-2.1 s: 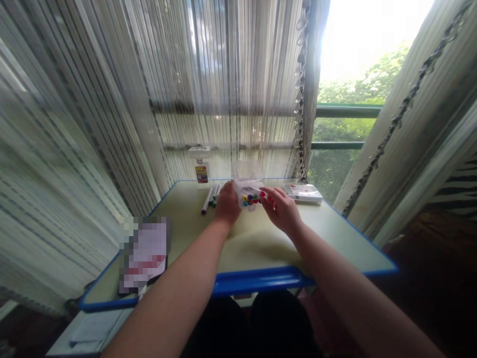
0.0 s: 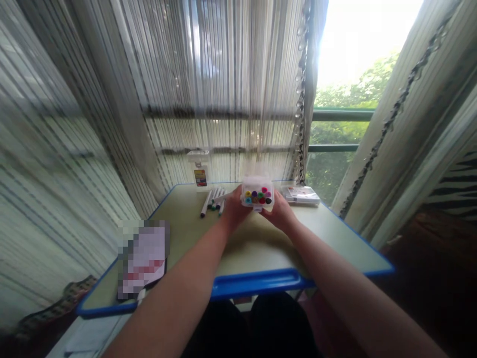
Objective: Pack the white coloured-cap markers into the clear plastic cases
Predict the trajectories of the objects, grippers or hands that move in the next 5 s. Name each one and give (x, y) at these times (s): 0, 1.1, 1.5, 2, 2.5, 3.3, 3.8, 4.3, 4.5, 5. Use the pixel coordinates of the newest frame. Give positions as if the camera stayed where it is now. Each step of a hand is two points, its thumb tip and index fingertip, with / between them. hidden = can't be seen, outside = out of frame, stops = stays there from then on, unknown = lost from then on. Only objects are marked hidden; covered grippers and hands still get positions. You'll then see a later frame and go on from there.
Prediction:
clear plastic marker case with coloured markers: (257, 195) (263, 193) (264, 194) (267, 192) (265, 191) (270, 186) (273, 184) (273, 185) (273, 185) (264, 193)
white marker with dark blue cap: hidden (237, 204) (237, 204) (237, 204) (242, 199) (239, 193) (230, 163) (241, 179) (241, 181) (256, 188)
white marker with pink cap: (264, 190) (270, 188) (270, 189) (273, 186) (271, 186) (275, 184) (277, 182) (276, 183) (275, 183) (266, 189)
left hand: (252, 198)/(250, 191) (227, 202)/(227, 204) (224, 204)/(226, 200) (228, 202)/(226, 203) (241, 211)/(238, 206) (230, 195)/(233, 191) (220, 174)/(217, 169) (235, 187)/(235, 174) (234, 190)/(234, 175) (255, 194)/(254, 183)
right hand: (257, 206)/(261, 188) (262, 205)/(264, 192) (263, 205)/(265, 190) (263, 202)/(267, 189) (263, 202)/(266, 190) (265, 199)/(270, 186) (269, 196)/(273, 184) (269, 196)/(275, 183) (269, 196)/(274, 183) (265, 201)/(268, 185)

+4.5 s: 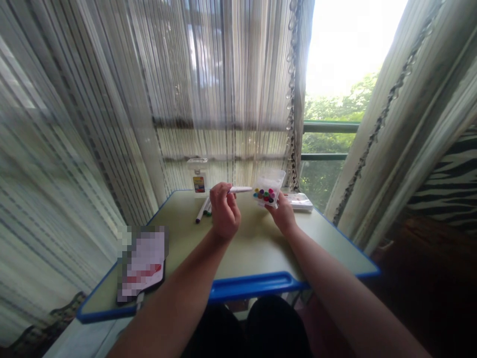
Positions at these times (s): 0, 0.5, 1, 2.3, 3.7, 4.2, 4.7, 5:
clear plastic marker case with coloured markers: (268, 192) (260, 200) (259, 200) (252, 203) (256, 201) (252, 207) stops
white marker with dark blue cap: (238, 189) (251, 195) (252, 196) (246, 199) hidden hidden hidden hidden
white marker with pink cap: (271, 191) (262, 196) (262, 197) (258, 200) hidden hidden hidden hidden
left hand: (232, 197)/(231, 184) (251, 201)/(250, 191) (250, 201)/(253, 192) unknown
right hand: (265, 203)/(270, 191) (261, 208)/(264, 192) (260, 208)/(262, 193) (255, 214)/(257, 197) (258, 207)/(258, 197) (256, 211)/(254, 199) stops

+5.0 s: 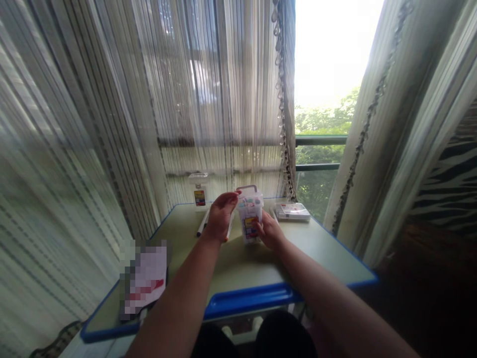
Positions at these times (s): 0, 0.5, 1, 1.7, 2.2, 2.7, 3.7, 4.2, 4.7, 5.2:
clear plastic marker case with coloured markers: (251, 216) (256, 214) (262, 212) (258, 222) (261, 221) (259, 222) (260, 224) (261, 224) (262, 216) (259, 216)
left hand: (238, 198)/(236, 195) (248, 205)/(254, 204) (258, 214)/(259, 205) (266, 225)/(257, 203) (267, 222)/(258, 203) (263, 222)/(257, 202) (260, 214)/(256, 204) (260, 212)/(257, 202) (264, 222)/(258, 212) (262, 220)/(259, 213)
right hand: (253, 221)/(251, 212) (254, 219)/(258, 206) (258, 216)/(266, 200) (274, 205)/(255, 203) (272, 193)/(252, 202) (266, 214)/(257, 211) (264, 209)/(259, 204) (264, 208)/(257, 203) (269, 207)/(263, 205) (269, 207)/(261, 204)

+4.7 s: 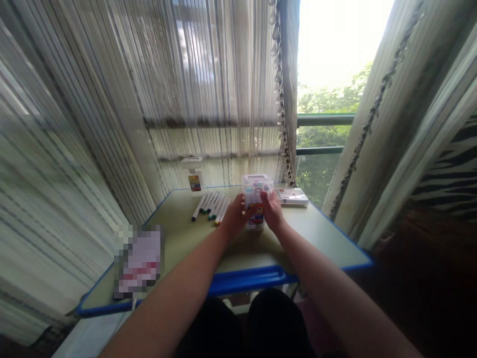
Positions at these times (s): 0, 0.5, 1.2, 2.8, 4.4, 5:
clear plastic marker case with coloured markers: (256, 202) (253, 201) (253, 196) (254, 196) (273, 181) (270, 181)
white marker with red cap: hidden hidden (269, 203) (269, 203) (251, 195) (249, 193)
flat white box: (291, 197) (291, 197) (278, 190) (274, 187) hidden hidden
left hand: (258, 208)/(252, 197) (255, 205)/(252, 198) (255, 206)/(250, 200) (255, 205)/(248, 199) (266, 201)/(263, 196) (261, 198)/(262, 195)
right hand: (263, 192)/(258, 190) (262, 192)/(255, 189) (279, 199)/(275, 193) (277, 194)/(271, 189) (273, 191)/(270, 181) (271, 194)/(269, 184)

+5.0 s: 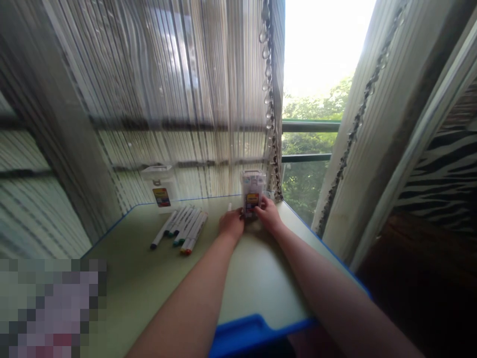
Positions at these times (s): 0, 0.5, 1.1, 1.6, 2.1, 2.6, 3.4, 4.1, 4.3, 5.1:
clear plastic marker case with yellow label: (160, 189) (160, 189) (160, 189) (160, 189) (160, 189) (160, 189) (158, 189) (205, 202) (214, 215) (203, 242)
white marker with red cap: (230, 209) (229, 210) (229, 209) (229, 215) (230, 222) (231, 229) stops
left hand: (243, 215)/(244, 210) (244, 217)/(245, 211) (244, 217)/(243, 209) (233, 213)/(232, 204) (161, 218)/(162, 217) (154, 228)/(151, 222) (172, 197)/(150, 192) (220, 219)/(196, 205) (219, 232)/(195, 207) (170, 203)/(193, 204)
right hand: (255, 209)/(253, 197) (268, 209)/(262, 200) (272, 210)/(267, 200) (277, 198)/(276, 194) (197, 213)/(202, 214) (184, 233)/(186, 229) (190, 222)/(187, 224) (206, 214)/(217, 193) (221, 208)/(220, 202) (212, 239)/(204, 215)

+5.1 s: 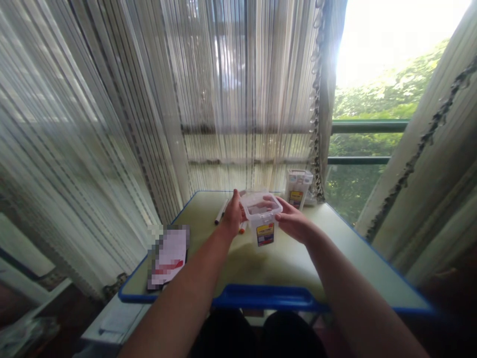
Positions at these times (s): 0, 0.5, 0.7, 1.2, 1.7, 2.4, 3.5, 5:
clear plastic marker case with yellow label: (262, 218) (263, 204) (263, 201) (255, 203) (247, 201) (254, 203) (254, 203) (260, 207)
white marker with red cap: (272, 217) (272, 217) (272, 217) (272, 214) (285, 197) (305, 201) (265, 212) (263, 211)
left hand: (236, 186)/(249, 190) (270, 223)/(251, 187) (260, 214)/(253, 189) (249, 210)/(246, 196) (247, 210)/(241, 195) (247, 211)/(245, 198) (247, 209)/(246, 195) (251, 213)/(250, 198)
right hand: (275, 214)/(263, 198) (272, 214)/(267, 191) (270, 212)/(269, 190) (273, 221)/(271, 220) (286, 212)/(281, 208) (288, 201)/(290, 202) (262, 217)/(260, 209) (275, 206)/(275, 196)

